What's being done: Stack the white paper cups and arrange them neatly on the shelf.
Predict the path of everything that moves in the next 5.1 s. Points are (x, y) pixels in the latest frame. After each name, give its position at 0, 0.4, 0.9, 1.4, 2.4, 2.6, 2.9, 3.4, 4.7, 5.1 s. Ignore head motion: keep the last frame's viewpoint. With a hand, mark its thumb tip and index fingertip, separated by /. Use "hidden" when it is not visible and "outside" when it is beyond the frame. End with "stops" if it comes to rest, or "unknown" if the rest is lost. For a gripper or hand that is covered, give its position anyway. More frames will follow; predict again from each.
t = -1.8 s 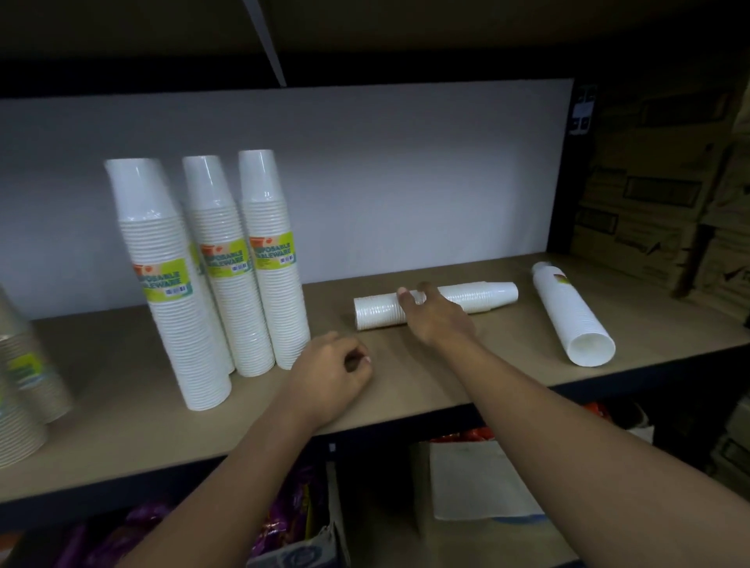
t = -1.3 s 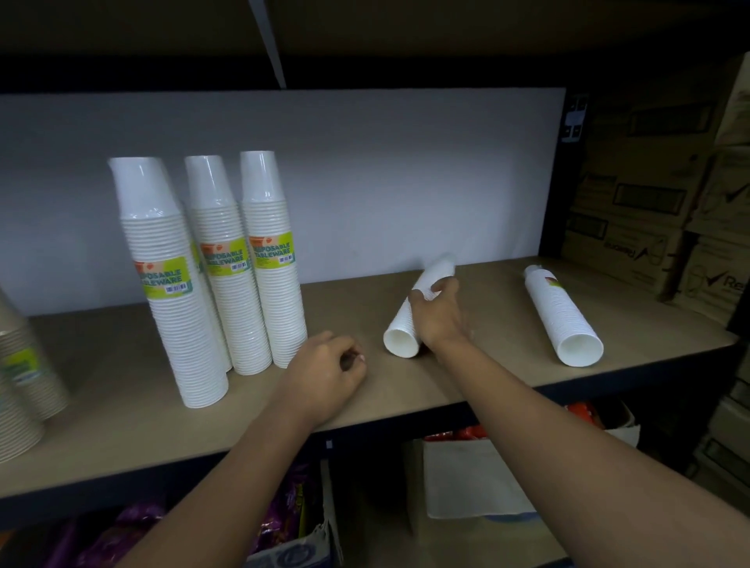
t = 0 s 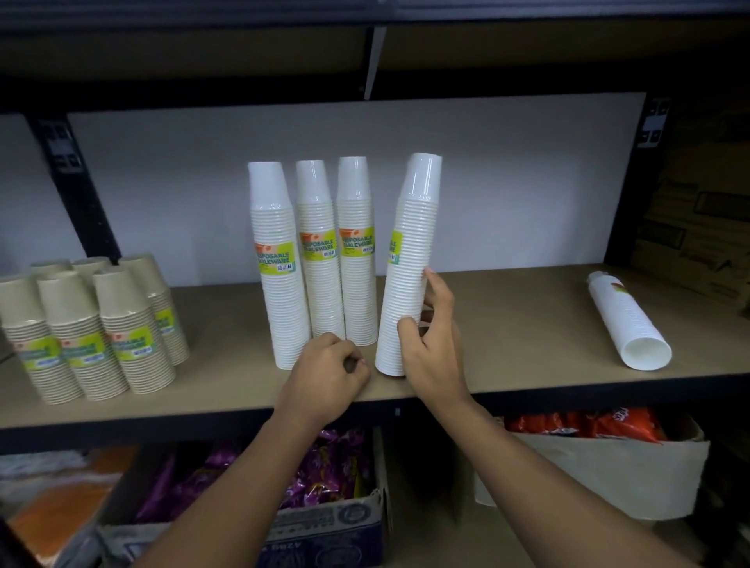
stack of white paper cups: (408, 265) (390, 266) (398, 267) (361, 262) (332, 269) (332, 268) (328, 266) (318, 265) stops
stack of white paper cups: (626, 317) (626, 317) (626, 317) (626, 317) (626, 317) (626, 317) (626, 317) (626, 317) (626, 317) (617, 301)
left hand: (364, 361)/(362, 362) (362, 360)/(360, 362) (362, 361)/(362, 364) (276, 346)/(277, 347) (265, 359)/(258, 369) (265, 359)/(258, 369) (266, 356)/(259, 366) (265, 359)/(258, 370) (412, 343)/(403, 349) (473, 342)/(463, 350)
right hand: (407, 318)/(428, 269) (374, 324)/(419, 270) (377, 327)/(418, 278) (344, 326)/(378, 275) (324, 346)/(361, 281) (323, 344)/(354, 282) (320, 342)/(348, 280) (312, 338)/(338, 279) (478, 312)/(481, 306) (598, 306)/(616, 295)

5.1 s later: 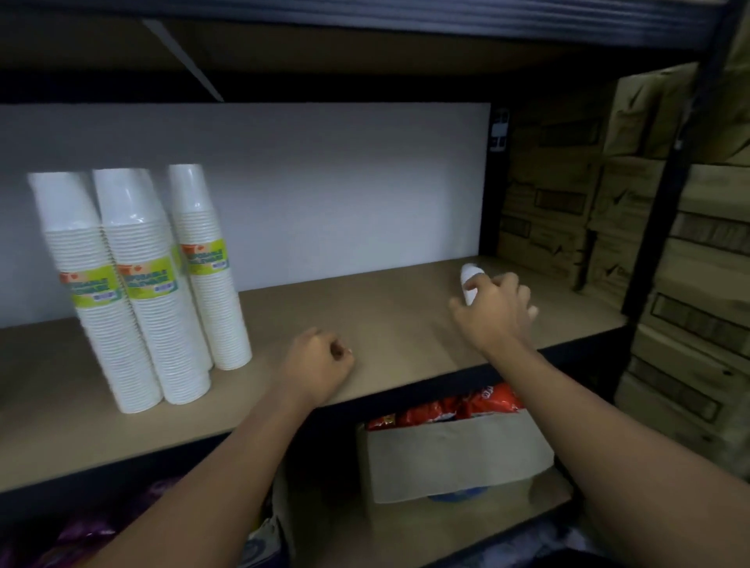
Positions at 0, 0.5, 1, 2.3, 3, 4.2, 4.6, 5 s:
stack of white paper cups: (477, 290) (466, 294) (365, 279) (243, 260) (237, 277) (208, 278) stops
left hand: (346, 348)/(339, 357) (348, 351)/(341, 354) (275, 361)/(269, 365) (113, 408)/(102, 430) (110, 411)/(100, 428) (99, 402)/(92, 413) (99, 403)/(92, 413) (98, 406)/(89, 418)
right hand: (453, 298)/(469, 286) (455, 312)/(474, 291) (355, 318)/(381, 284) (232, 351)/(276, 283) (219, 367)/(259, 287) (211, 363)/(232, 288) stops

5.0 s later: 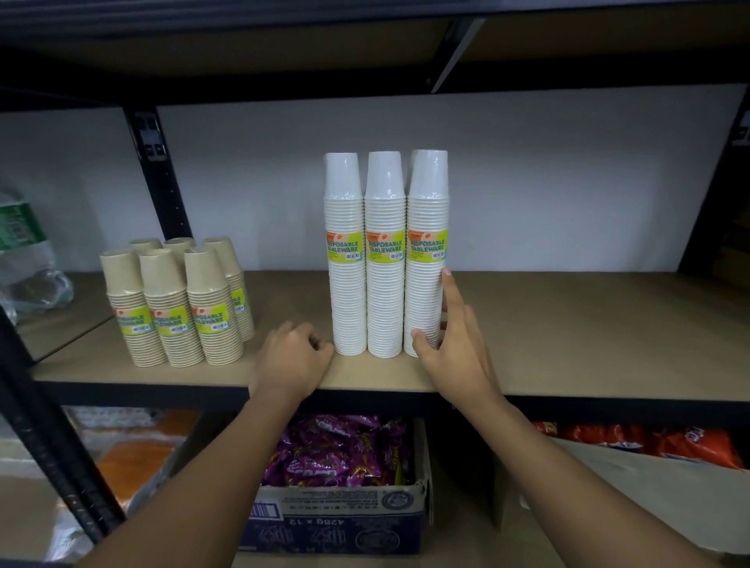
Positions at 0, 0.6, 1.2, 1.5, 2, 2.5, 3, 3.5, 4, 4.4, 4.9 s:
stack of white paper cups: (386, 254) (386, 254) (386, 253) (387, 252) (394, 254) (426, 261) (436, 264) (434, 261) (431, 264) (432, 264) (423, 263)
stack of white paper cups: (427, 254) (425, 254) (427, 253) (428, 252) (436, 254) (472, 262) (484, 265) stops
stack of white paper cups: (346, 254) (346, 254) (345, 253) (345, 252) (353, 255) (382, 261) (390, 264) (389, 261) (384, 262) (385, 262) (391, 264)
left hand: (323, 342)/(316, 350) (362, 288)/(309, 244) (384, 279)/(328, 226) (385, 275)/(329, 228) (392, 279)/(332, 230) (424, 289)/(360, 234) (435, 290)/(371, 235) (432, 286)/(370, 237) (429, 291)/(371, 242) (428, 295)/(372, 244) (357, 272)/(301, 219)
right hand: (415, 328)/(449, 268) (404, 295)/(460, 243) (391, 276)/(438, 228) (392, 272)/(445, 230) (401, 275)/(459, 231) (434, 285)/(496, 239) (444, 286)/(506, 241) (442, 285)/(502, 240) (440, 286)/(497, 239) (441, 289)/(492, 245) (475, 236)/(539, 184)

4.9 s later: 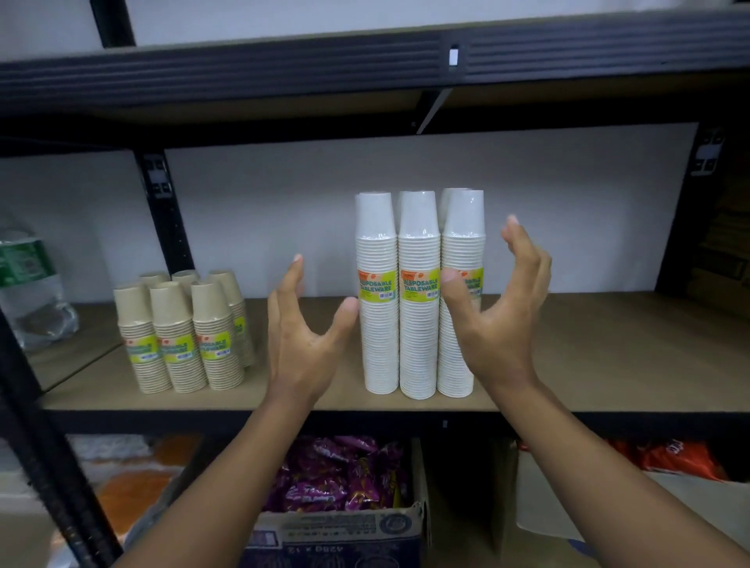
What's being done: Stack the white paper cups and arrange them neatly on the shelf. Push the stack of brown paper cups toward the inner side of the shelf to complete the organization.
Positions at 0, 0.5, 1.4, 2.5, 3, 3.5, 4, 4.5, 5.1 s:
bunch of brown paper cup stacks: (182, 333) (182, 333) (170, 332) (232, 336) (259, 339) (272, 338) stops
left hand: (350, 301)/(300, 255) (163, 299)/(148, 273) (158, 311)/(111, 263) (223, 312)/(182, 270) (248, 315)/(207, 272) (262, 314)/(221, 271) (261, 309)/(220, 266) (256, 329)/(202, 273) (266, 384)/(208, 318)
right hand: (451, 268)/(506, 223) (214, 298)/(230, 261) (158, 309)/(219, 256) (227, 309)/(275, 264) (254, 311)/(301, 270) (269, 309)/(313, 270) (268, 305)/(310, 268) (267, 313)/(320, 267) (266, 367)/(336, 313)

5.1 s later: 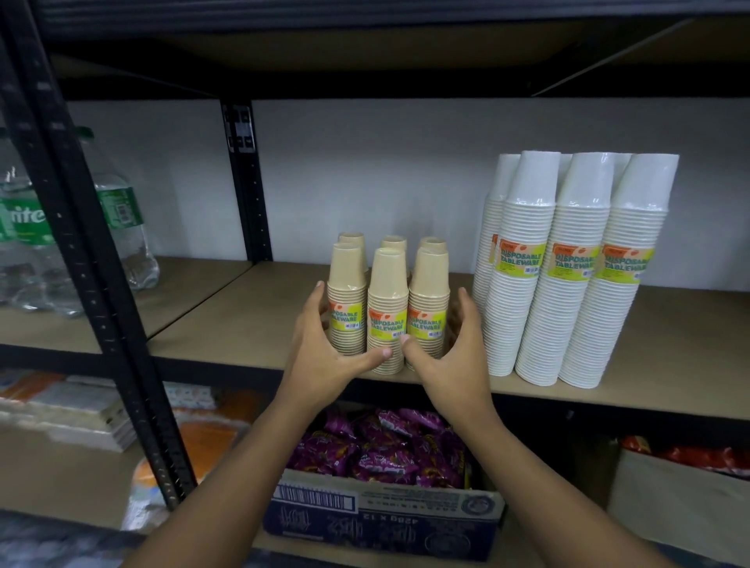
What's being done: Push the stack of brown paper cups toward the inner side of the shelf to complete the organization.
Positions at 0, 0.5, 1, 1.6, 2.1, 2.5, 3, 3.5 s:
left hand: (395, 354)/(324, 279) (398, 349)/(334, 284) (390, 346)/(336, 297) (385, 353)/(331, 309) (372, 349)/(331, 315) stops
right hand: (396, 335)/(461, 286) (408, 346)/(439, 298) (407, 344)/(440, 303) (399, 341)/(437, 302) (405, 340)/(437, 305) (405, 342)/(437, 308) (404, 340)/(437, 307) (405, 341)/(431, 309)

